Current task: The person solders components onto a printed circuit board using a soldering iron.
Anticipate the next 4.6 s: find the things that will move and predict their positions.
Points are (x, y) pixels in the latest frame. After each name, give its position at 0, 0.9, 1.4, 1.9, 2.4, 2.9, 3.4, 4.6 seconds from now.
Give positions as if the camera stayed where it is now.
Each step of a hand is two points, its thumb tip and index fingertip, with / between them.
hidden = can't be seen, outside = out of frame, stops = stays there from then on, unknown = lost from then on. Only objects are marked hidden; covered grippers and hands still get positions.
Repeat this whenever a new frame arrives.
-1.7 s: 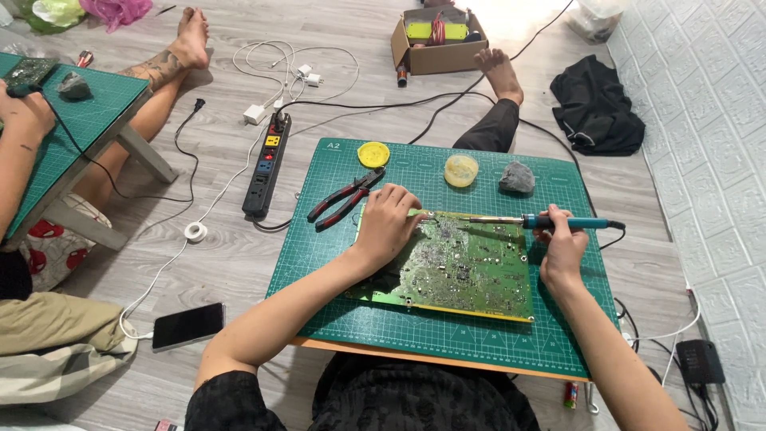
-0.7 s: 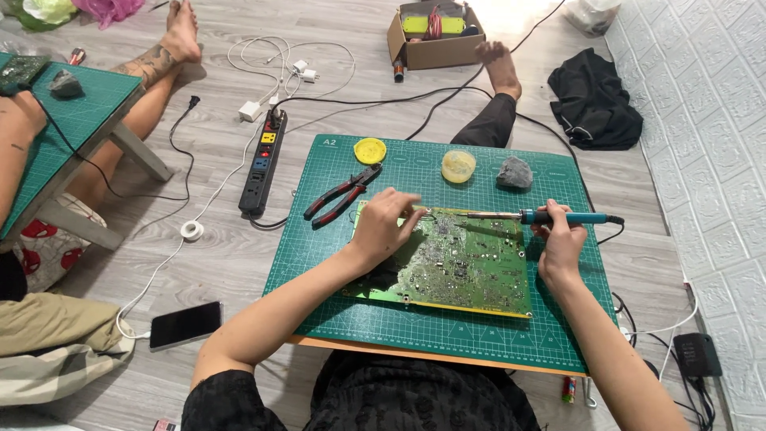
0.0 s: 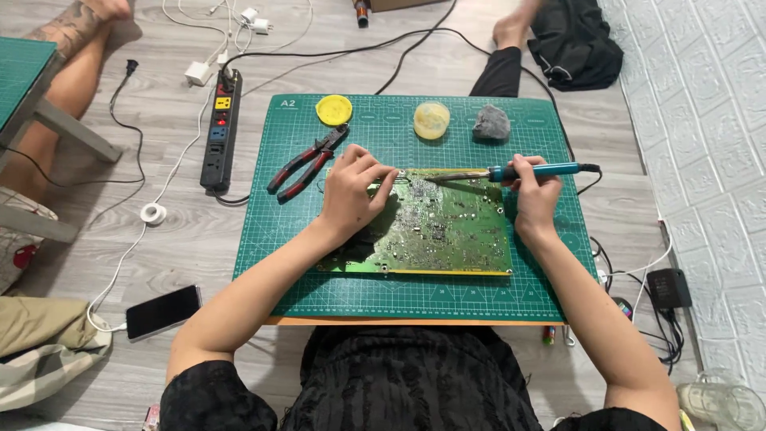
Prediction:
teal-handled soldering iron: (505, 174) (509, 174) (498, 168) (500, 160) (497, 161) (488, 165) (483, 166) (495, 171)
left hand: (394, 176)/(392, 172) (388, 177)/(386, 157) (389, 181)/(386, 167) (389, 182)/(387, 170) (388, 183)/(386, 172) (388, 184)/(386, 173) (388, 185)/(385, 173) (384, 183)/(382, 180)
right hand: (518, 156)/(513, 165) (519, 158)/(514, 165) (511, 153)/(505, 161) (515, 141)/(504, 155) (509, 146)/(499, 157) (500, 150)/(493, 157) (493, 154)/(487, 158) (505, 155)/(499, 163)

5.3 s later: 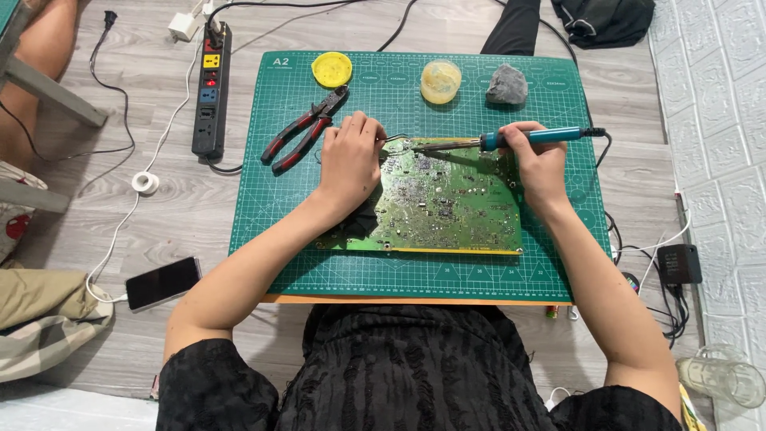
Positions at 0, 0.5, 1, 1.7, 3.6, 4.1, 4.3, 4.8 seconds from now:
teal-handled soldering iron: (498, 140) (496, 145) (493, 149) (500, 157) (520, 150) stops
left hand: (378, 142)/(379, 138) (381, 144)/(383, 133) (385, 144)/(385, 133) (385, 146)/(383, 131) (392, 154)/(396, 149) (389, 156)/(396, 152) (387, 157)/(398, 153) (392, 159)/(398, 146)
right hand: (505, 130)/(501, 133) (508, 135)/(503, 136) (503, 145)/(499, 140) (514, 140)/(504, 150) (534, 126)/(530, 143) stops

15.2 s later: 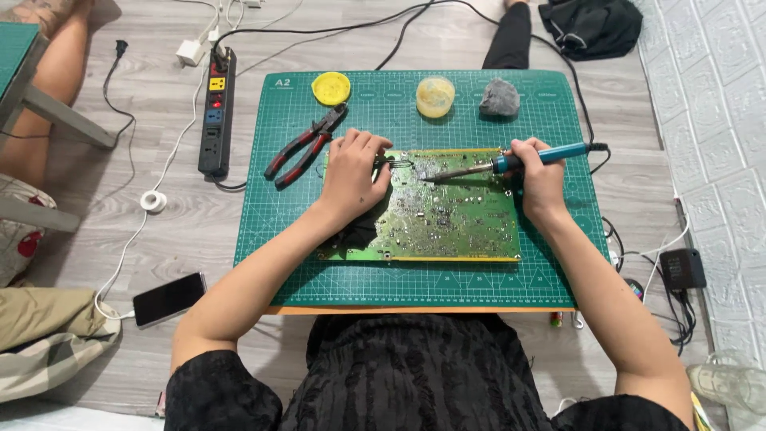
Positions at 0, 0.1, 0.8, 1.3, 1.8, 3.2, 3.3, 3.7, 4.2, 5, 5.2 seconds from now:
teal-handled soldering iron: (509, 163) (509, 162) (507, 160) (509, 158) (510, 162) (506, 159) (507, 159) (541, 137) (553, 125) (541, 119) (535, 122)
right hand: (516, 141)/(516, 157) (517, 140)/(516, 155) (515, 140)/(515, 154) (517, 138)/(516, 154) (518, 142)/(515, 155) (514, 139)/(512, 154) (515, 140)/(513, 155) (564, 119)/(548, 132) (570, 114)/(563, 120) (559, 105)/(542, 117) (552, 108)/(537, 119)

